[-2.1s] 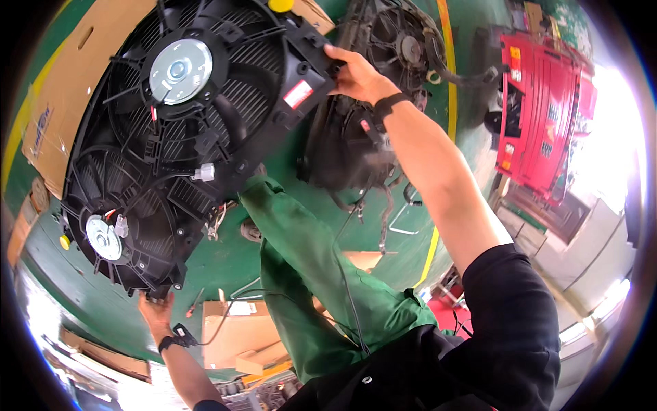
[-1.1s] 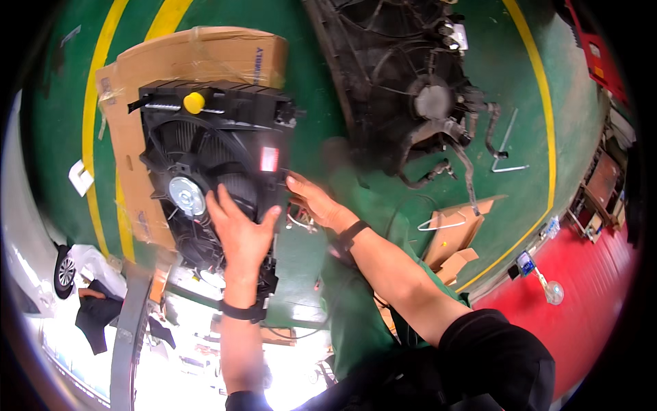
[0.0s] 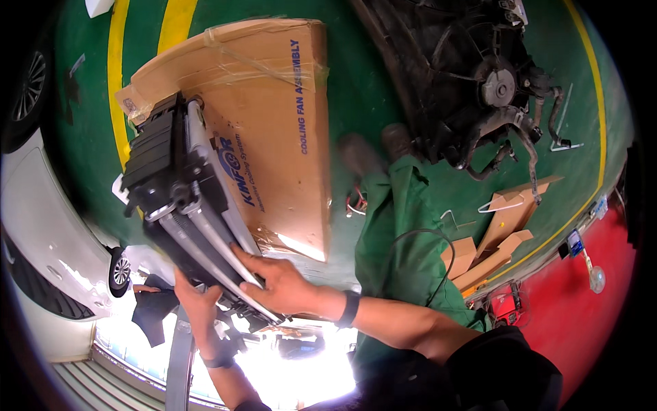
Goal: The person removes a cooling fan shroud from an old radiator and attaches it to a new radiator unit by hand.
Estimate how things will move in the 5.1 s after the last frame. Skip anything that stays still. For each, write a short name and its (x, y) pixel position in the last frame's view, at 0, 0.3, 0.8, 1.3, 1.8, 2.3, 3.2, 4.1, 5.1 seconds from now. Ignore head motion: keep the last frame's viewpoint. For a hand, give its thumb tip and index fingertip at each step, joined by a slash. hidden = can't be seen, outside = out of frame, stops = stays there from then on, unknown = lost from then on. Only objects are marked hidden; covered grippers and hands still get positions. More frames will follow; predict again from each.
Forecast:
new radiator with black twin-fan shroud: (174, 200) (150, 207) (150, 213) (153, 218) (156, 218) (160, 210) (155, 213) (130, 235) (130, 231)
silver finned condenser core: (218, 200) (210, 206) (203, 204) (196, 208) (200, 208) (206, 201) (210, 202) (181, 225) (180, 225)
left hand: (213, 285)/(190, 252) (187, 292)/(174, 259) (188, 263)/(150, 247) (184, 255)/(150, 247) (188, 251)/(150, 246) (199, 249)/(159, 245) (191, 254)/(149, 247) (127, 247)/(127, 238) (132, 247)/(127, 235)
right hand: (246, 286)/(238, 243) (226, 298)/(213, 253) (227, 295)/(205, 252) (225, 294)/(199, 254) (227, 292)/(203, 253) (235, 292)/(212, 249) (248, 292)/(229, 264) (292, 241)/(285, 233) (316, 225)/(312, 219)

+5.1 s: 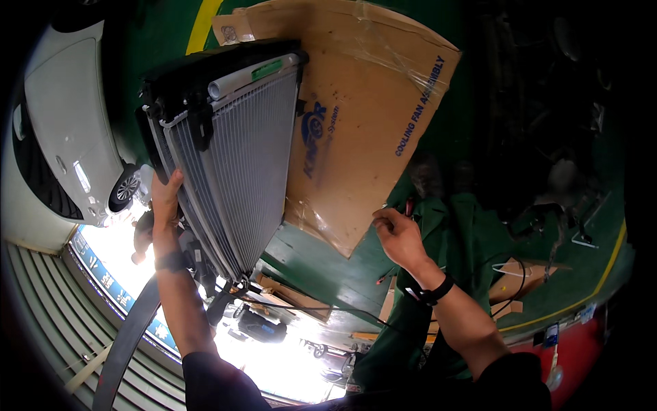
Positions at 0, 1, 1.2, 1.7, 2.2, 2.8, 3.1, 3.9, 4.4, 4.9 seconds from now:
new radiator with black twin-fan shroud: (174, 154) (180, 162) (179, 157) (185, 158) (199, 160) (253, 164) (297, 162) (330, 170) (331, 167) (329, 185)
silver finned condenser core: (241, 170) (244, 169) (244, 169) (248, 168) (255, 168) (283, 184) (353, 175) hidden hidden hidden
left hand: (179, 171)/(173, 158) (187, 174)/(176, 159) (188, 174)/(176, 160) (190, 178)/(176, 161) (204, 182)/(180, 164) (264, 196)/(206, 181) (332, 205)/(271, 192) (404, 201)/(370, 186) (398, 207)/(373, 190) (367, 280)/(347, 265)
right hand: (382, 224)/(378, 216) (380, 220)/(377, 212) (379, 219)/(376, 212) (378, 217)/(375, 210) (371, 223)/(369, 212) (339, 246)/(338, 204) (333, 265)/(338, 209) (379, 216)/(381, 198) (384, 216)/(387, 194) (470, 217)/(467, 201)

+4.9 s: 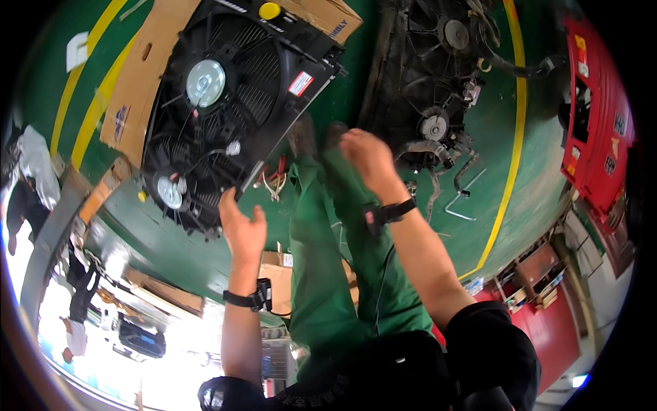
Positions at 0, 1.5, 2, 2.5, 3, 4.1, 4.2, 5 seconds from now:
new radiator with black twin-fan shroud: (221, 118) (221, 118) (221, 118) (221, 118) (221, 118) (229, 131) (228, 130) (217, 123)
left hand: (254, 208)/(233, 191) (289, 348)/(293, 349) (305, 352)/(308, 352) (283, 348)/(287, 347) (242, 318)/(243, 309) (204, 234)/(203, 224) (204, 233)/(202, 223) (216, 220)/(203, 222)
right hand: (355, 141)/(350, 133) (508, 296)/(504, 285) (521, 281)/(517, 274) (507, 296)/(506, 288) (447, 159)/(444, 157) (355, 3)/(350, 0) outside (349, 7)/(344, 6)

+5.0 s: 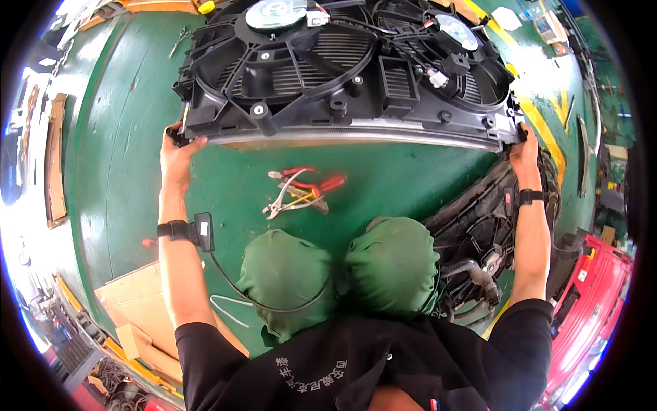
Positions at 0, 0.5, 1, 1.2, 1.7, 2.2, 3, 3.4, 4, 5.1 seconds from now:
new radiator with black twin-fan shroud: (364, 67) (364, 60) (368, 56) (384, 59) (449, 10) outside outside outside outside (417, 7)
silver finned condenser core: hidden hidden hidden hidden (443, 92) (430, 32) (479, 47) (475, 51) (468, 90) (421, 159)
left hand: (207, 138)/(190, 122) (203, 143)/(189, 128) (198, 142)/(186, 130) (179, 152)/(168, 139) (79, 94)/(92, 105) outside/(132, 11) outside outside outside outside
right hand: (525, 124)/(520, 122) (525, 130)/(517, 126) (523, 129)/(514, 126) (538, 139)/(530, 139) (596, 102)/(582, 108) (565, 40)/(565, 52) (579, 53)/(576, 77) (580, 58)/(573, 74) (556, 147)/(518, 130) (477, 229)/(474, 218)

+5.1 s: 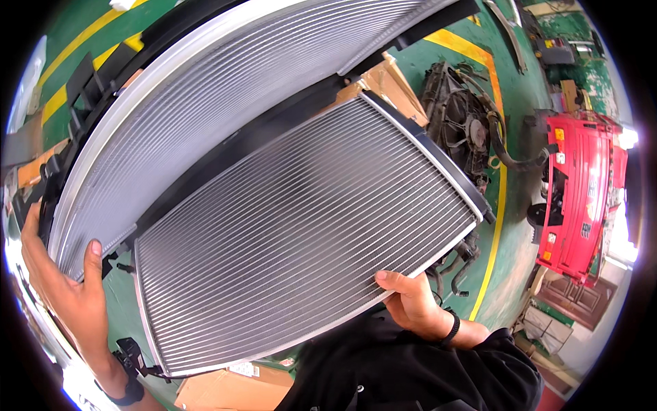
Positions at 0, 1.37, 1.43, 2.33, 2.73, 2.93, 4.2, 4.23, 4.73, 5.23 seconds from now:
new radiator with black twin-fan shroud: (205, 92) (259, 99) (258, 101) (170, 124) (224, 100) (223, 108) (173, 141) (164, 143) (88, 169) (139, 101)
silver finned condenser core: (303, 236) (320, 235) (317, 231) (277, 236) (287, 233) (288, 231) (232, 212) (221, 212) (145, 227) (183, 173)
left hand: (79, 239)/(39, 203) (84, 254)/(48, 238) (85, 261)/(46, 240) (82, 264)/(59, 223) (78, 288)/(56, 248) (77, 291)/(54, 250) (83, 257)/(40, 197) (79, 253)/(37, 195) (82, 211)/(34, 165) (98, 194)/(50, 148)
right hand: (381, 273)/(381, 253) (384, 275)/(384, 244) (385, 271)/(385, 239) (406, 236)/(393, 218) (387, 240)/(380, 220) (383, 238)/(374, 217) (367, 107)/(338, 139) (361, 103)/(334, 134) (296, 96)/(309, 35) outside

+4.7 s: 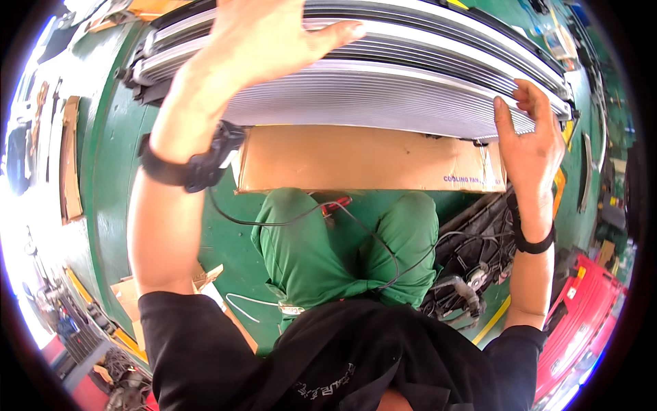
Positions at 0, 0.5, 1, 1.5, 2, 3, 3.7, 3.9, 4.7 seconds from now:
new radiator with black twin-fan shroud: (370, 18) (395, 24) (471, 53) (471, 53) (456, 51) (369, 38) (314, 35) (303, 41) (310, 33)
silver finned condenser core: (364, 87) (377, 89) (442, 119) (443, 114) (438, 108) (365, 105) (322, 120) (308, 139) (318, 136)
left hand: (353, 28)/outside (371, 36)/outside (326, 47)/outside (326, 49)/outside (328, 68)/outside (111, 104)/(128, 85) (104, 114)/(118, 100) (95, 130)/(111, 114) (126, 178)/(131, 137)
right hand: (501, 101)/(520, 83) (579, 84)/(581, 77) (579, 115)/(575, 94) (570, 101)/(565, 85) (564, 109)/(569, 99) (566, 113)/(555, 101) (571, 105)/(558, 98) (576, 109)/(563, 101) (572, 150)/(562, 126)

